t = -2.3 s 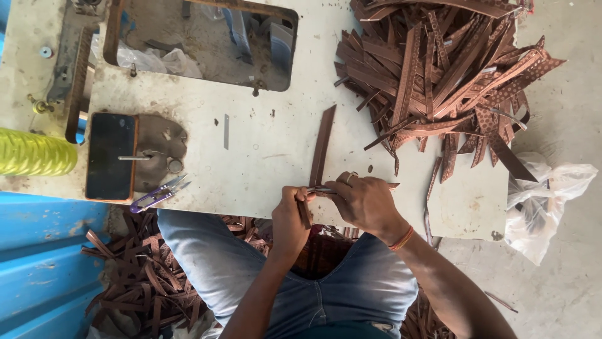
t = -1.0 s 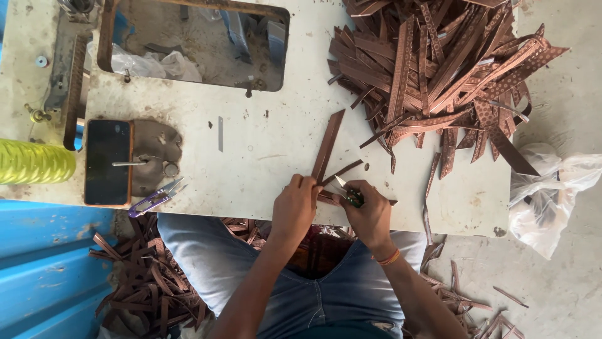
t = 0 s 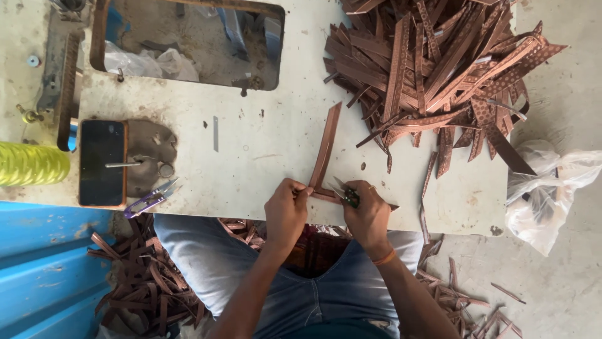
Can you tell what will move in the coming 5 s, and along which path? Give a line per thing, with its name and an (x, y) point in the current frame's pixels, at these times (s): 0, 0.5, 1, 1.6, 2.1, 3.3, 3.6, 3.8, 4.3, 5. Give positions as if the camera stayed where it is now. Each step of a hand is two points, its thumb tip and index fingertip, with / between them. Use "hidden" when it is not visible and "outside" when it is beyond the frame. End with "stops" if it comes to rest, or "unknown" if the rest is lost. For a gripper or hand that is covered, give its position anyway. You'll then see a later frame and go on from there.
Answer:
black thread snips: (348, 193) (324, 195) (322, 192) (320, 194) (322, 197) (349, 213) (377, 173) (396, 146) (361, 189) (333, 194)
brown V-shaped sandal strap: (319, 174) (318, 171) (315, 171) (323, 176) (320, 175) (327, 183) (174, 307) (174, 307) hidden hidden
brown V-shaped sandal strap: (392, 96) (392, 96) (392, 96) (392, 96) (392, 96) (392, 96) (392, 96) (392, 96) (339, 165) (302, 178)
left hand: (305, 189)/(301, 189) (301, 192)/(301, 191) (304, 192)/(301, 192) (303, 190)/(300, 193) (301, 188)/(299, 191) (289, 249)/(290, 251) (301, 239)/(294, 239) (300, 232)/(290, 224) (327, 234)/(326, 229) (300, 216)/(303, 194)
right hand: (348, 197)/(350, 188) (326, 200)/(325, 185) (331, 197)/(323, 186) (326, 197)/(322, 193) (325, 199)/(322, 191) (338, 213)/(341, 200) (266, 263)/(252, 238) (397, 139)/(398, 124) (359, 188)/(358, 178) (321, 195)/(327, 178)

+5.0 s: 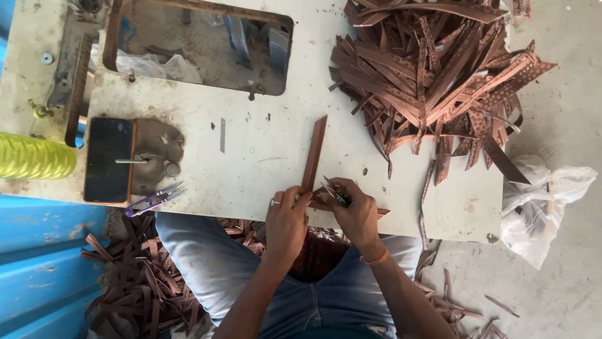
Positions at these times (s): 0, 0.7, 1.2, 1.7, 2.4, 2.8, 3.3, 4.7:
black thread snips: (337, 195) (319, 216) (338, 204) (337, 203) (330, 200) (323, 196) stops
left hand: (303, 216)/(307, 194) (310, 207)/(307, 195) (305, 198)/(301, 192) (314, 192)/(305, 194) (308, 194)/(308, 194) (311, 195)/(310, 194) (310, 194)/(311, 196) (306, 198)/(308, 193)
right hand: (326, 195)/(332, 179) (313, 214)/(314, 196) (332, 206)/(334, 192) (333, 208)/(338, 196) (333, 205)/(336, 190) (333, 202)/(331, 194) stops

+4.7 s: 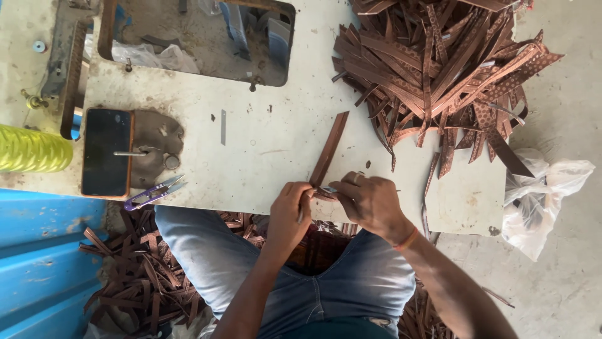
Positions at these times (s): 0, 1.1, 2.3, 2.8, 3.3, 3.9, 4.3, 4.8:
black thread snips: (328, 189) (349, 191) (326, 188) (328, 190) (326, 188) (325, 188) (328, 187) (363, 180)
brown V-shaped sandal strap: (320, 172) (317, 164) (326, 167) (325, 168) (325, 168) (325, 168) (325, 168) (341, 161)
left hand: (308, 192)/(310, 188) (319, 179)/(309, 183) (314, 188)/(312, 184) (312, 191)/(310, 184) (311, 191)/(310, 185) (311, 189)/(310, 185) (303, 183)/(305, 185) (271, 180)/(273, 182)
right hand: (334, 194)/(333, 188) (333, 197)/(346, 178) (329, 188)/(331, 185) (332, 194)/(330, 185) (330, 190)/(331, 185) (330, 191)/(328, 185) (336, 188)/(335, 184) (350, 182)/(362, 166)

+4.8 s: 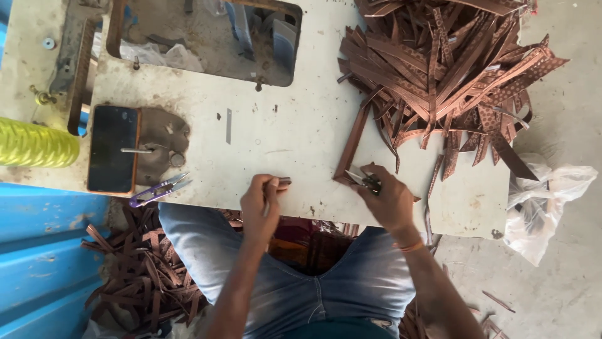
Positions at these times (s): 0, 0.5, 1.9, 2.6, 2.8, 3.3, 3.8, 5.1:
black thread snips: (367, 182) (256, 267) (355, 233) (358, 185) (342, 199) (351, 201) (346, 196) (333, 192)
brown V-shaped sandal strap: (345, 163) (226, 222) hidden hidden hidden hidden hidden hidden
brown V-shaped sandal strap: hidden hidden (320, 186) (324, 175) (317, 170) (322, 174) stops
left hand: (275, 180)/(277, 182) (311, 235)/(306, 231) (326, 202)/(332, 204) (317, 194)/(306, 185) (327, 202)/(319, 183) (322, 197)/(323, 190) (322, 189)/(320, 188) (316, 186)/(319, 188)
right hand: (354, 184)/(366, 168) (253, 260)/(255, 229) (350, 233)/(339, 218) (337, 187)/(341, 187) (331, 196)/(336, 193) (347, 205)/(350, 192) (347, 200)/(351, 188) (344, 199)/(341, 191)

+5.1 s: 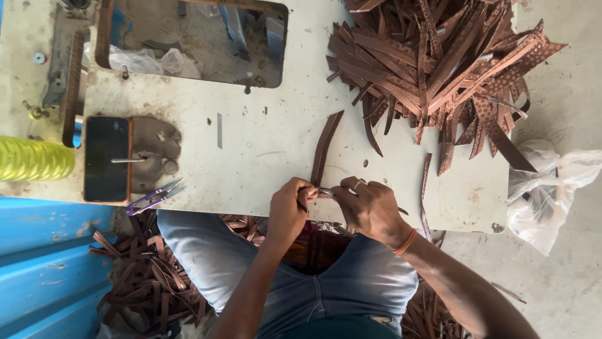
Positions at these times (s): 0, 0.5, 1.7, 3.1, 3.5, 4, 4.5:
black thread snips: (325, 192) (327, 191) (327, 193) (340, 196) (323, 195) stops

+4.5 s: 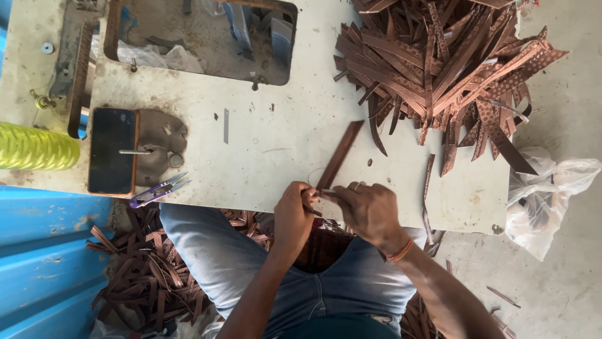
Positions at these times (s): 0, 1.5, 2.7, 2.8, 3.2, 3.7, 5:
black thread snips: (326, 195) (453, 166) (455, 119) (431, 110) (389, 175) hidden (348, 196)
brown V-shaped sandal strap: hidden hidden hidden hidden (352, 177) (296, 191) (317, 176)
brown V-shaped sandal strap: hidden hidden hidden hidden (361, 161) (355, 167) (380, 168)
left hand: (312, 190)/(309, 192) (309, 224)/(299, 214) (306, 224)/(299, 216) (307, 224)/(298, 215) (321, 243)/(316, 234) (292, 194)/(298, 195) (314, 193)/(312, 190)
right hand: (336, 197)/(334, 193) (436, 162)/(458, 155) (441, 106)/(451, 103) (422, 102)/(434, 103) (367, 169)/(368, 172) (347, 191)/(345, 177) (332, 201)/(340, 179)

